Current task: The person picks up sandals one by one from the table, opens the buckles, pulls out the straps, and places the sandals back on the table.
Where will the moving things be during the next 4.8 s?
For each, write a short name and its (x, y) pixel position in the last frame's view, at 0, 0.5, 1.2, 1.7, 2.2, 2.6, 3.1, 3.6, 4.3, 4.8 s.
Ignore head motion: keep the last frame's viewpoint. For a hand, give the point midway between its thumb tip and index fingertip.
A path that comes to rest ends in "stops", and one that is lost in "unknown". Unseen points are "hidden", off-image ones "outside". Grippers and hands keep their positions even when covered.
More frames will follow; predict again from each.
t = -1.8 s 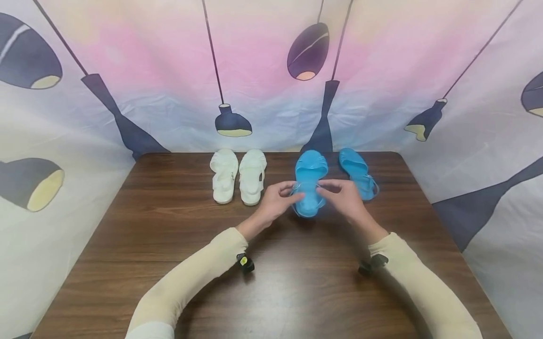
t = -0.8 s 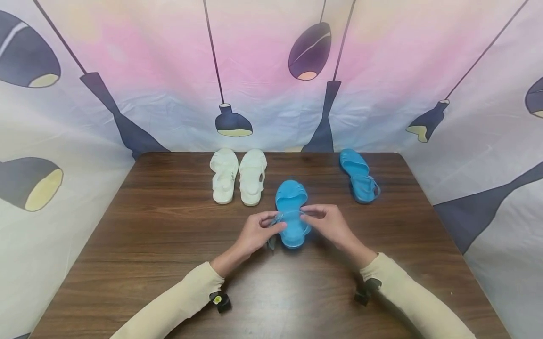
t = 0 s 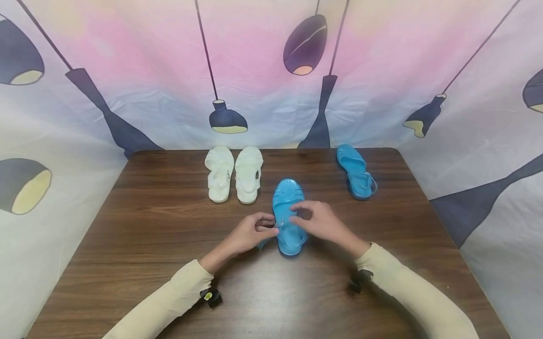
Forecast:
right hand: (282, 215) (270, 226) stops

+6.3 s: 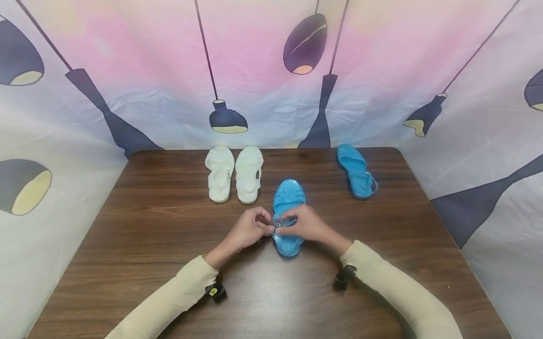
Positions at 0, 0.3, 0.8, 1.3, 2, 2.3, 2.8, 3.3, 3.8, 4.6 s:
left hand: (265, 226) (266, 225) (270, 221) (272, 218) (270, 212) (260, 219) (255, 231) (273, 220) (277, 227) (274, 226)
right hand: (269, 229) (270, 230) (270, 229) (272, 230) (271, 230) (270, 226) (279, 220) (281, 216) (278, 221) (280, 222)

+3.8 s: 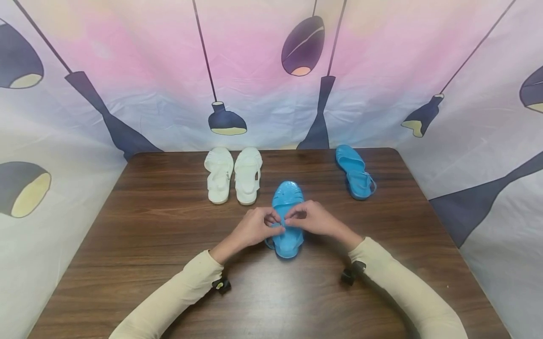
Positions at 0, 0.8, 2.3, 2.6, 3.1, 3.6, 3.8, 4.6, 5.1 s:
right hand: (278, 222) (279, 223) (275, 223) (278, 225) (280, 226) (290, 221) (294, 220) (280, 205) (289, 201)

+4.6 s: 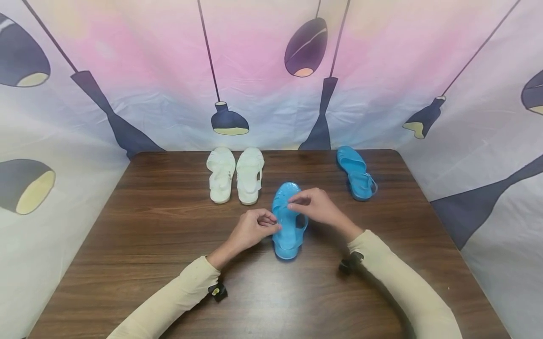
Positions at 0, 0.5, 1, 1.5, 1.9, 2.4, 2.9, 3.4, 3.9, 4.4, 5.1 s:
blue jelly sandal: (288, 220) (288, 220) (288, 220) (289, 220) (292, 218) (303, 198) (320, 184) (327, 176) stops
left hand: (272, 225) (271, 223) (270, 227) (273, 229) (279, 225) (288, 207) (306, 190) (315, 180) (316, 177) stops
right hand: (281, 205) (291, 201) (293, 228) (290, 229) (292, 224) (307, 204) (349, 174) (361, 172) (361, 175) (364, 173) (375, 170)

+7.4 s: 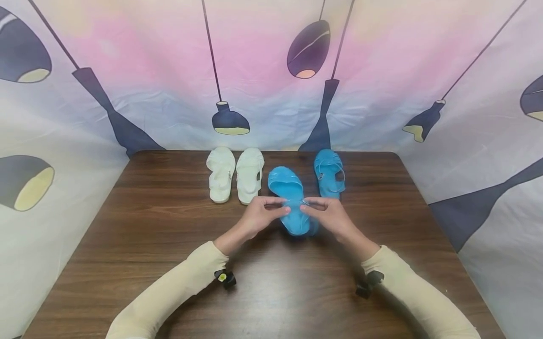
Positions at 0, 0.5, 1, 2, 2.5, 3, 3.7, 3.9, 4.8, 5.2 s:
blue jelly sandal: (290, 201) (287, 210) (284, 216) stops
left hand: (283, 206) (277, 214) (273, 224) (288, 227) stops
right hand: (295, 205) (291, 214) (288, 225) (293, 230) (292, 229) (294, 233) (294, 232) stops

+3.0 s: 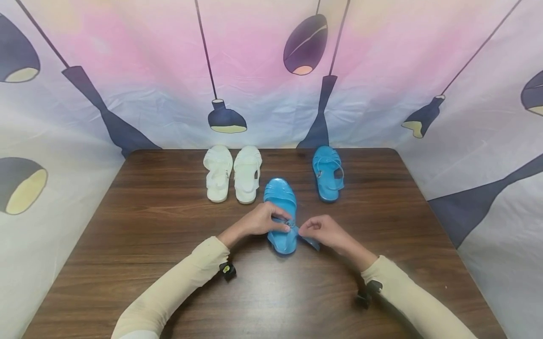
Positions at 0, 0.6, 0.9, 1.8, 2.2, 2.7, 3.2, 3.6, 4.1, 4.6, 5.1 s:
right hand: (293, 232) (293, 231) (290, 228) (291, 228) (289, 228) (292, 231) (290, 226) (290, 226) (291, 221) (290, 222) (293, 213)

